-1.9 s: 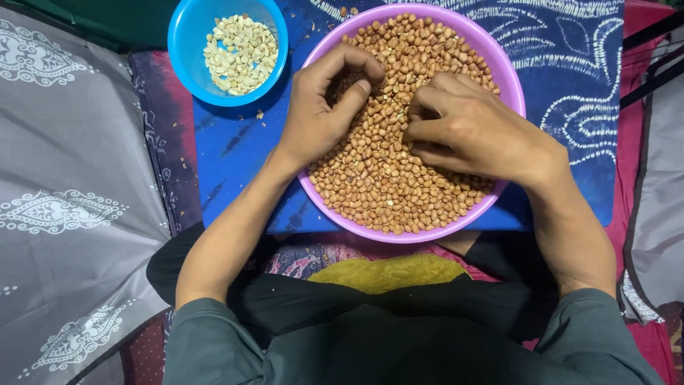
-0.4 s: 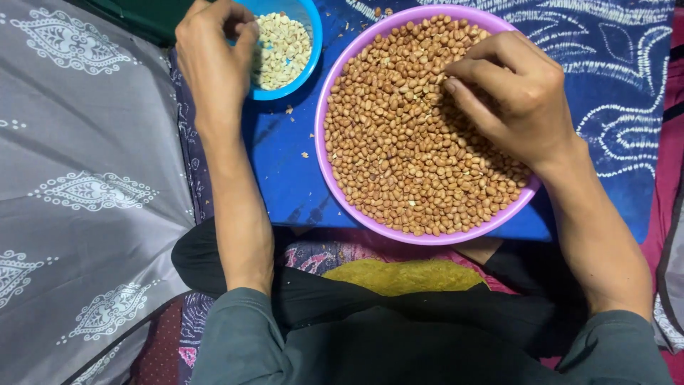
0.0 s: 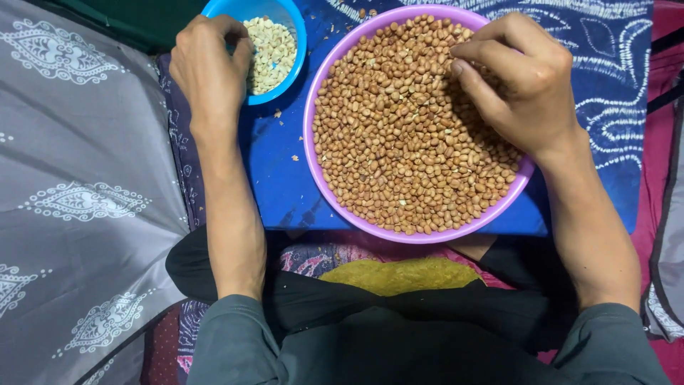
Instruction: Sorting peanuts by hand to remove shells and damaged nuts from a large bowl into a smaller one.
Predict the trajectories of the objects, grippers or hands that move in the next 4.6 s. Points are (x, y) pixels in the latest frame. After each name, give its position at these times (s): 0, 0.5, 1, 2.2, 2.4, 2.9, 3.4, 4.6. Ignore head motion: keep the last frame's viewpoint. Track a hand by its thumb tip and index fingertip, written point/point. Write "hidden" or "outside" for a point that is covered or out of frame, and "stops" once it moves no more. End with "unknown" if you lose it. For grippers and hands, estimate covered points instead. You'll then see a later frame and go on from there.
pale split peanut: hidden hidden hidden hidden hidden (467, 98) hidden (422, 91)
left hand: (242, 45)/(236, 37) (374, 66)/(384, 50) (381, 65)/(385, 54) (243, 28)/(244, 21) (244, 38)/(243, 26) (265, 39)/(266, 29) (357, 58)/(374, 48) (423, 103)/(422, 82)
right hand: (457, 62)/(457, 53) (482, 69)/(473, 52) (469, 64)/(466, 52) (481, 52)/(477, 41) (482, 50)/(477, 41) (483, 96)/(472, 84) (478, 123)/(469, 103) (432, 98)/(432, 85)

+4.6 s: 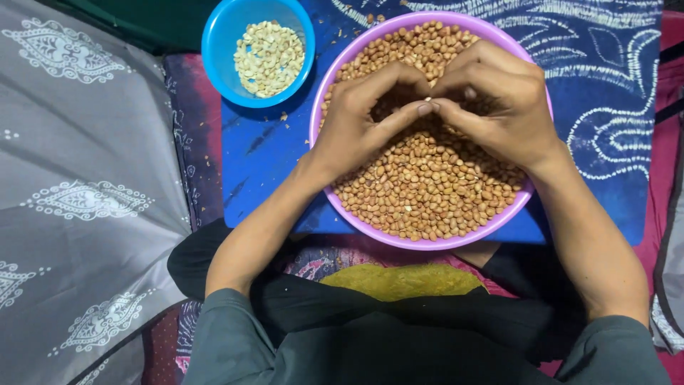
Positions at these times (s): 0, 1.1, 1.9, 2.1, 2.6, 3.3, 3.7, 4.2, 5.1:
left hand: (428, 111)/(428, 91) (372, 83)/(375, 74) (380, 131)/(387, 115) (376, 130)/(388, 113) (383, 122)/(389, 110) (413, 115)/(414, 96) (332, 45)/(329, 39) (263, 45)/(256, 30) (392, 131)/(399, 116)
right hand: (436, 106)/(437, 93) (427, 120)/(411, 101) (419, 122)/(420, 114) (421, 125)/(420, 113) (421, 119)/(414, 107) (419, 112)/(421, 106) (431, 92)/(433, 90) (449, 83)/(446, 71) (444, 130)/(449, 121)

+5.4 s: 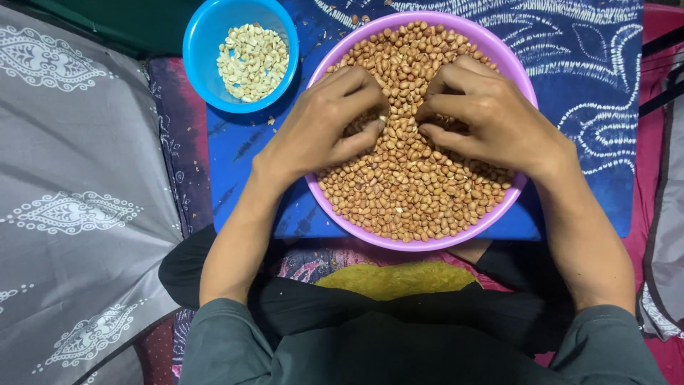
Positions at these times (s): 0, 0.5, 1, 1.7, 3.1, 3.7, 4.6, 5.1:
pale peanut kernel: (383, 119) (400, 109) (411, 96) (406, 98) (406, 102) (401, 99) (391, 88) hidden
left hand: (376, 122)/(377, 114) (399, 112)/(401, 100) (404, 101)/(410, 86) (399, 106)/(402, 95) (397, 110)/(401, 89) (397, 111)/(399, 86) (392, 99)/(395, 80) (234, 41)/(233, 36)
right hand: (428, 129)/(425, 118) (422, 124)/(418, 113) (419, 109)/(418, 95) (414, 101)/(416, 97) (416, 105)/(418, 102) (412, 113)/(411, 105) (426, 86)/(430, 78) (430, 73)/(435, 67)

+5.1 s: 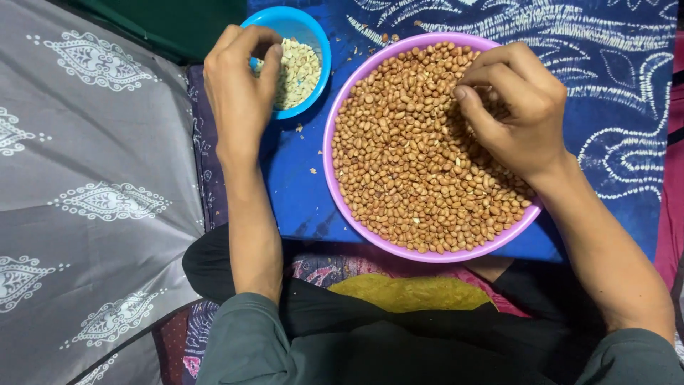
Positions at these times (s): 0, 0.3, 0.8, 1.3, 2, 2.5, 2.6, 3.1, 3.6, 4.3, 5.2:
left hand: (276, 50)/(276, 45) (297, 75)/(300, 58) (311, 52)/(314, 35) (407, 140)/(416, 133) (409, 126)/(420, 117) (430, 152)/(437, 87) (443, 158)/(447, 84) (485, 168)/(496, 93) (461, 161)/(468, 137) (439, 119)/(443, 91) (302, 40)/(294, 29)
right hand: (459, 89)/(465, 83) (462, 85)/(467, 81) (461, 93)/(462, 89) (449, 151)/(444, 138) (458, 127)/(464, 117) (476, 99)/(484, 93) (479, 92)/(486, 84) (522, 52)/(525, 36) (524, 58)/(522, 44) (457, 118)/(453, 110) (475, 168)/(465, 160)

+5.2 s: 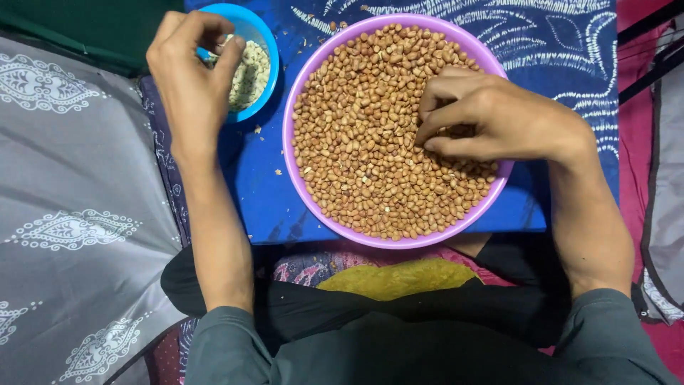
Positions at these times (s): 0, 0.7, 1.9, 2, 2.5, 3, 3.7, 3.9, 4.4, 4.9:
left hand: (239, 41)/(228, 30) (299, 50)/(300, 41) (387, 106)/(390, 80) (382, 105)/(388, 83) (385, 104)/(391, 82) (386, 102)/(392, 82) (210, 38)/(210, 32) (279, 65)/(280, 45) (421, 104)/(420, 81) (241, 80)/(238, 66)
right hand: (434, 150)/(424, 143) (437, 149)/(432, 137) (408, 109)/(396, 94) (426, 98)/(411, 82) (398, 106)/(400, 94) (413, 99)/(414, 95) (426, 83)/(426, 64) (429, 74)/(429, 57) (426, 91)/(430, 70) (422, 84)/(415, 82)

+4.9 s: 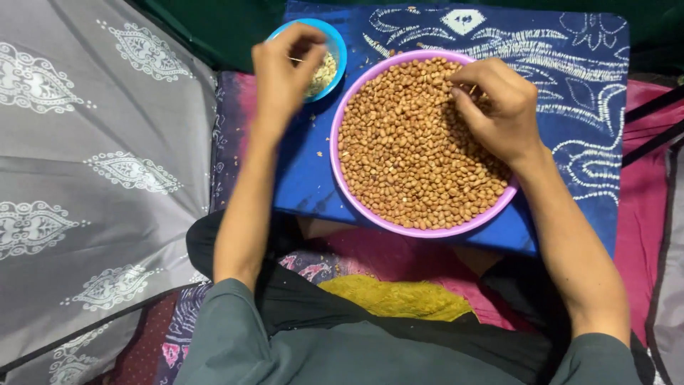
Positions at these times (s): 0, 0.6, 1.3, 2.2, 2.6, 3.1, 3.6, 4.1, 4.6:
handful of brown peanuts: hidden hidden (422, 95) (410, 91) (407, 89) (406, 89) (405, 88) (405, 89) (397, 90)
left hand: (321, 52)/(322, 41) (400, 95)/(404, 65) (413, 114)/(429, 80) (405, 103)/(429, 86) (405, 104)/(429, 85) (402, 101)/(425, 85) (403, 100)/(424, 85) (401, 102)/(425, 85) (407, 102)/(428, 81)
right hand: (457, 87)/(453, 81) (474, 76)/(469, 69) (459, 81)/(440, 99) (439, 111)/(422, 109) (417, 138)/(418, 123) (407, 134)/(401, 124) (444, 135)/(434, 122) (422, 141)/(420, 133) (434, 108)/(429, 97)

